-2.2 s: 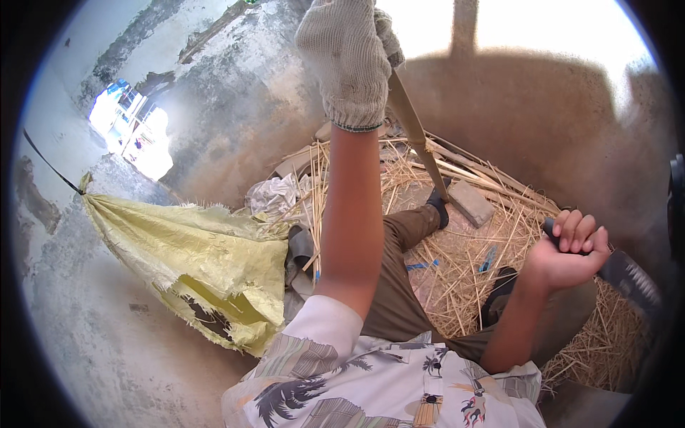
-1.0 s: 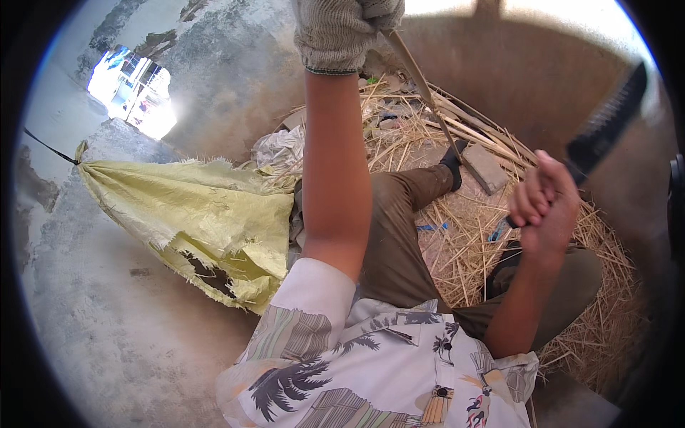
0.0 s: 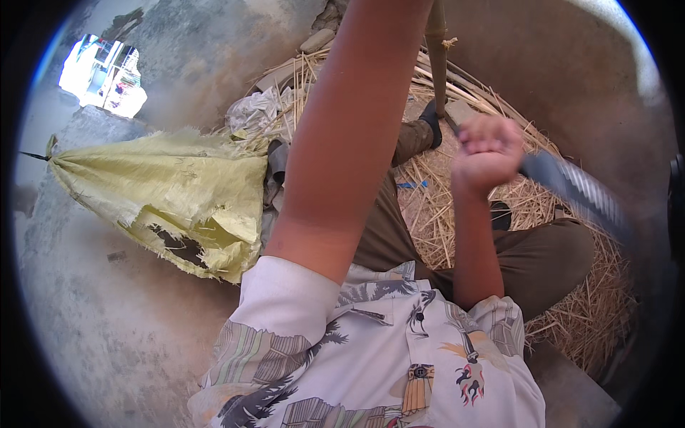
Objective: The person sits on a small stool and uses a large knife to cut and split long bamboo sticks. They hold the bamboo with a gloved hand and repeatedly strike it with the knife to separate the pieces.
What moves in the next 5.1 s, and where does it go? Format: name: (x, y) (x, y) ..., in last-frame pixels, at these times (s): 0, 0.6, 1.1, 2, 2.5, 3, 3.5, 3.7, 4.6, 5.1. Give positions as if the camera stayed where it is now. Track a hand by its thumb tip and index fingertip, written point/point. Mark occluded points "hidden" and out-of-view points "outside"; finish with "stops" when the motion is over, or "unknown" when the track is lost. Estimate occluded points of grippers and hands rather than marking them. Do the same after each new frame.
long split bamboo stick: (436, 43) (412, 36) (411, 39) (443, 29) (423, 21) (417, 6) (392, 16) (408, 12) (434, 28) (452, 23)
large black-handled knife: (554, 174) (473, 92) (585, 110) (589, 204) (405, 105) (490, 82) (603, 168) (411, 104) (563, 100) (557, 196)
right hand: (467, 107)/(473, 133) (457, 115)/(473, 139) (521, 113)/(525, 143) (528, 126)/(519, 154) (418, 139)/(429, 157) (471, 127)/(485, 147) (430, 136)/(442, 157) (418, 130)/(434, 150) (469, 112)/(482, 138) (469, 113)/(471, 140)

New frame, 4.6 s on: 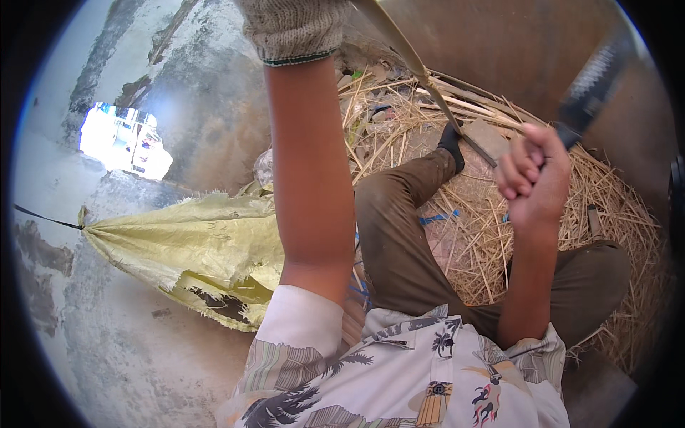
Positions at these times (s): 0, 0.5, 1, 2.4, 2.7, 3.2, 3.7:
long split bamboo stick: (422, 77) (440, 66) (423, 56) (453, 64) (454, 70) (481, 76) (477, 79)
large black-handled knife: (578, 109) (584, 219) (433, 140) (535, 99) (597, 171) (501, 125) (492, 131)
right hand: (483, 146)/(501, 171) (484, 146)/(489, 175) (413, 184)/(432, 193) (510, 134)/(516, 165) (509, 156)/(513, 179) (480, 155)/(494, 178) (485, 155)/(489, 171)

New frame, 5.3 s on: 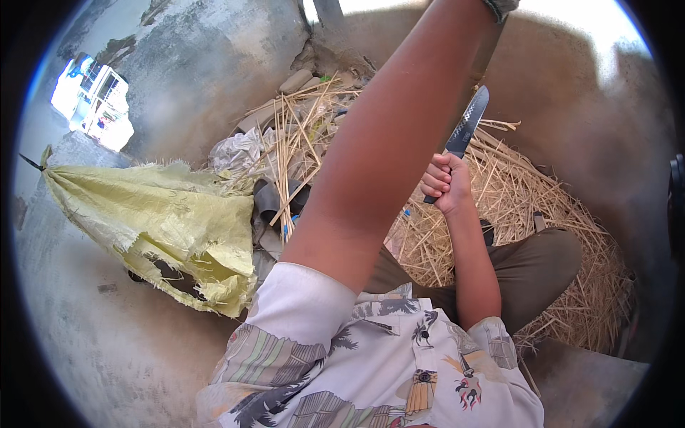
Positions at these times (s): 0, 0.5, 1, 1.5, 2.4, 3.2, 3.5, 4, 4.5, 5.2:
long split bamboo stick: (476, 73) (467, 78) (457, 85) (429, 90) (234, 109) (183, 151) (176, 157) (174, 176) (362, 102) (437, 103)
large black-handled knife: (459, 139) (450, 158) (434, 131) (427, 143) (412, 134) (417, 146) (351, 144) (467, 162) (495, 136) (518, 110)
right hand: (439, 156)/(450, 169) (436, 171)/(436, 179) (425, 163)/(425, 173) (423, 172)/(424, 175) (410, 170)/(414, 175) (420, 184)/(422, 190) (390, 178)/(395, 178) (452, 169)/(454, 175) (475, 139)/(475, 151) (488, 115)/(493, 145)

